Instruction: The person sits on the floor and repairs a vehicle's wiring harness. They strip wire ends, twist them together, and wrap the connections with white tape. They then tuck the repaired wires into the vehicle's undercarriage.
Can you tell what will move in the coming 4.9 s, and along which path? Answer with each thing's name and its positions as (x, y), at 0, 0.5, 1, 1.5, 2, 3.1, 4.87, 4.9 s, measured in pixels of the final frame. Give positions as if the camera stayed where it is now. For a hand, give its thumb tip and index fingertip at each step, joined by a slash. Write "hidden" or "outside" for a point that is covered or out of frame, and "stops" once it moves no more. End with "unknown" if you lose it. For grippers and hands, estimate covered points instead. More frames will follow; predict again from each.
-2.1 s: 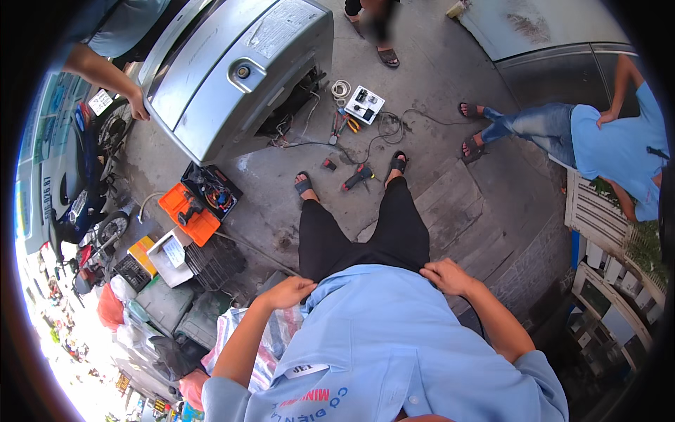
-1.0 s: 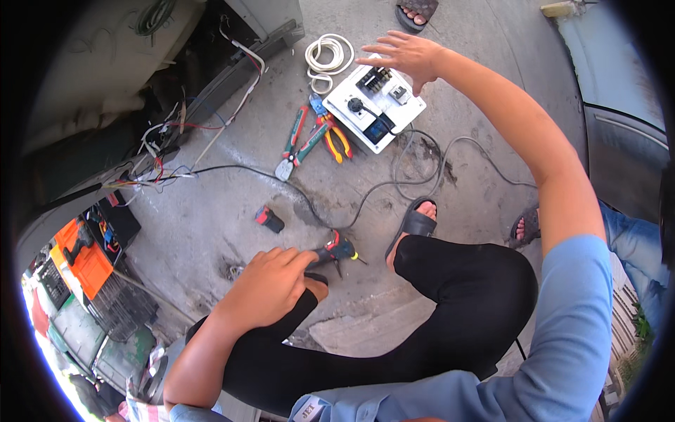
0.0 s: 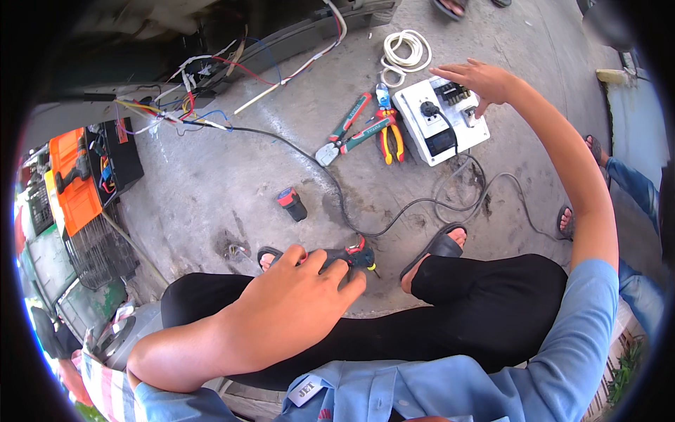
multicolored wiring harness: (192, 111) (192, 111) (192, 111) (192, 111) (192, 111) (199, 126) (192, 135) (190, 137)
left hand: (325, 307)/(352, 279) (326, 318)/(343, 292) (312, 318)/(325, 292) (315, 330)/(331, 306) (312, 337)/(332, 310) (304, 342)/(326, 316) (217, 152)/(217, 146) (217, 156)/(216, 148)
right hand: (482, 116)/(433, 68) (471, 122)/(427, 69) (356, 164)/(298, 151) (339, 326)/(302, 311) (338, 116)/(333, 120) (262, 89)/(263, 86) (374, 70)/(378, 61) (381, 76)/(385, 67)

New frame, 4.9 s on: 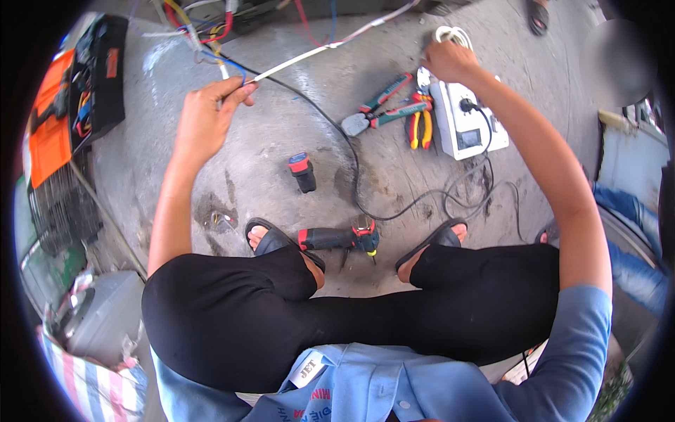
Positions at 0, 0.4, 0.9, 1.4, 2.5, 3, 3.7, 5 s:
roll of white electrical tape: (424, 77) (413, 73) (177, 129) (205, 127) (249, 115) (236, 113) (212, 110) (214, 102)
multicolored wiring harness: (224, 59) (194, 69) (147, 93) (151, 101) (181, 82) (171, 91) (150, 96) (155, 99)
left hand: (249, 91)/(247, 83) (235, 99)/(231, 88) (259, 89)/(253, 80) (267, 91)/(260, 84) (265, 101)/(265, 94) (265, 108)/(259, 103) (272, 109)/(267, 104) (268, 110)/(265, 94)
right hand: (431, 62)/(434, 55) (430, 65)/(430, 54) (311, 101)/(313, 76) (283, 99)/(283, 82) (297, 75)/(287, 101) (305, 94)/(309, 83) (286, 100)/(280, 78) (279, 88)/(277, 84)

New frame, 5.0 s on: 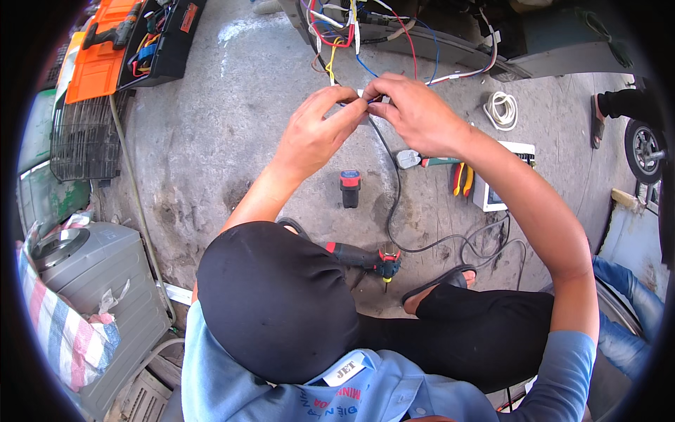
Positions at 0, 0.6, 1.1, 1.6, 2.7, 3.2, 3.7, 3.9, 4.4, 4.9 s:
roll of white electrical tape: (363, 96) (353, 98) (354, 78) (360, 112) (325, 75) (343, 109) (334, 92) (343, 99) (361, 83) (358, 116)
multicolored wiring harness: (346, 65) (345, 58) (343, 54) (335, 65) (328, 34) (322, 58) (332, 57) (335, 61) (343, 67) (339, 73)
left hand: (358, 120)/(363, 105) (339, 122)/(355, 107) (347, 111)/(347, 106) (332, 113)/(332, 102) (335, 109)/(325, 103) (316, 108)/(319, 103) (340, 113)/(334, 103) (347, 121)/(346, 115) (351, 121)/(347, 117) (344, 122)/(341, 114)
right hand: (374, 105)/(369, 100) (370, 101)/(363, 97) (352, 85)/(363, 71) (374, 131)/(369, 101) (329, 92)/(337, 70) (347, 128)/(352, 98) (370, 114)/(365, 98) (359, 103)/(362, 86) (364, 87)/(381, 70) (374, 139)/(372, 114)

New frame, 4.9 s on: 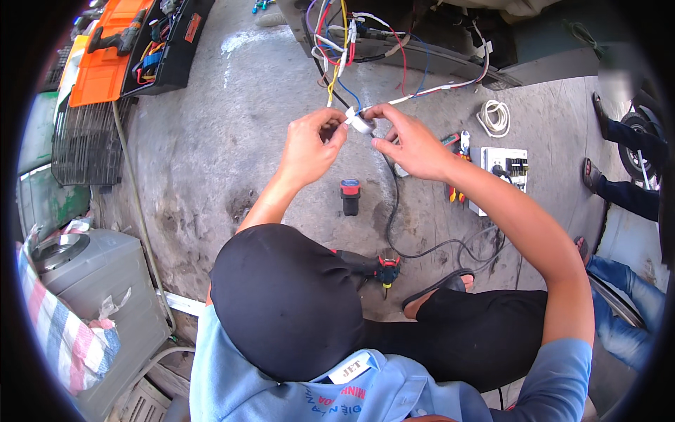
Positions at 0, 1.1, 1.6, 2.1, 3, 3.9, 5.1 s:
roll of white electrical tape: (360, 122) (356, 111) (350, 113) (335, 100) (370, 108) (347, 104) (333, 113)
multicolored wiring harness: (342, 82) (337, 75) (344, 88) (332, 77) (342, 76) (341, 70) (324, 78)
left hand: (347, 128)/(343, 121) (337, 126)/(341, 118) (358, 133)/(348, 126) (345, 126)/(343, 124) (344, 110)/(336, 113) (362, 117)/(356, 121) (340, 116)/(325, 132)
right hand: (376, 144)/(373, 121) (362, 134)/(377, 109) (384, 135)/(378, 115) (342, 107)/(355, 85) (382, 126)/(395, 117) (365, 91)/(369, 77) (340, 127)/(337, 116)

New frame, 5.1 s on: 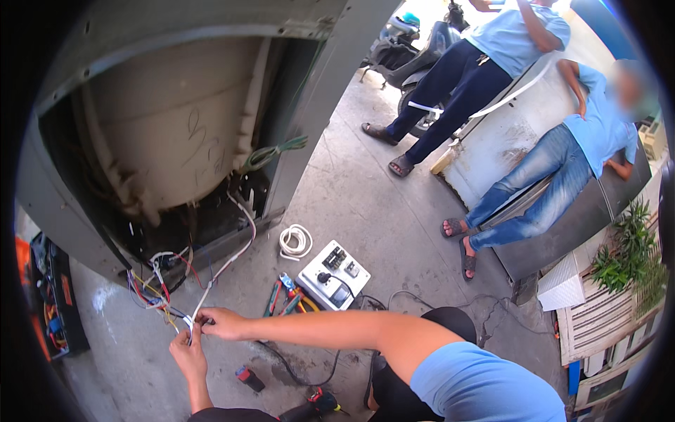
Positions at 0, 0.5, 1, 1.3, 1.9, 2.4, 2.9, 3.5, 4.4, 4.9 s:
roll of white electrical tape: (190, 323) (193, 288) (189, 293) (202, 310) (218, 324) (220, 302) (200, 298) (239, 299) (196, 295) (216, 303)
multicolored wiring harness: (167, 302) (163, 276) (159, 276) (165, 282) (179, 289) (203, 282) (203, 276) (207, 279) (211, 290) (203, 291)
left hand: (194, 325)/(194, 341) (197, 319)/(188, 310) (188, 302)/(181, 289) (196, 306)/(201, 302) (216, 308)/(222, 311) (224, 301)/(221, 298) (213, 312)/(200, 287) (203, 299)/(204, 299) (196, 290)/(205, 291) (236, 333)/(219, 313)
right hand: (201, 331)/(194, 323) (195, 291)/(194, 289) (197, 302)/(197, 300) (208, 316)/(210, 311) (233, 312)/(210, 303) (235, 308)/(237, 302) (232, 290)/(238, 288) (236, 275)/(242, 276) (233, 305)/(241, 302) (230, 295)/(240, 294)

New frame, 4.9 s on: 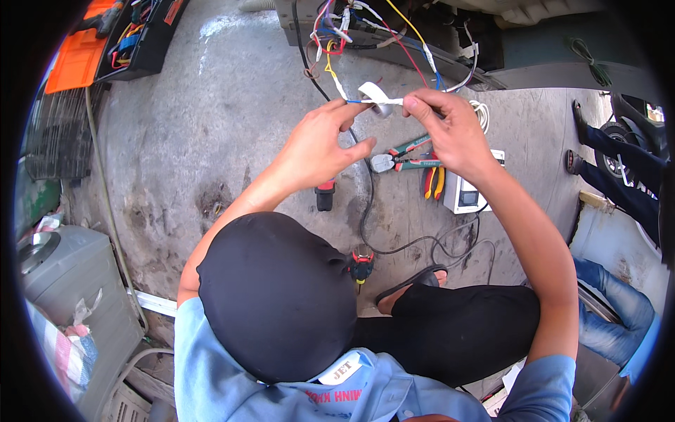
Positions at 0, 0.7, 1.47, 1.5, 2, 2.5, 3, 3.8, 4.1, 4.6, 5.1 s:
roll of white electrical tape: (376, 98) (388, 108) (359, 148) (357, 147) (352, 113) (347, 111) (350, 121) (348, 86) (350, 87) (350, 87) (347, 79)
multicolored wiring harness: (369, 76) (365, 73) (357, 82) (356, 83) (353, 85) (357, 75) (354, 74) (348, 75) (348, 79) (344, 62) (348, 59)
left hand: (369, 144)/(362, 111) (331, 91)/(351, 105) (383, 136)/(375, 114) (380, 137)/(373, 113) (359, 135)/(358, 91) (314, 88)/(322, 99) (368, 146)/(361, 129) (340, 101)/(359, 89) (340, 102)/(348, 88) (344, 106)/(339, 76) (327, 88)/(316, 82)
right hand: (406, 102)/(406, 110) (410, 104)/(394, 92) (381, 130)/(383, 125) (380, 130)/(383, 127) (370, 135)/(370, 137) (388, 122)/(361, 113) (374, 113)/(376, 123) (367, 117)/(366, 100) (363, 119)/(363, 100) (365, 101)/(356, 81) (364, 108)/(352, 88)

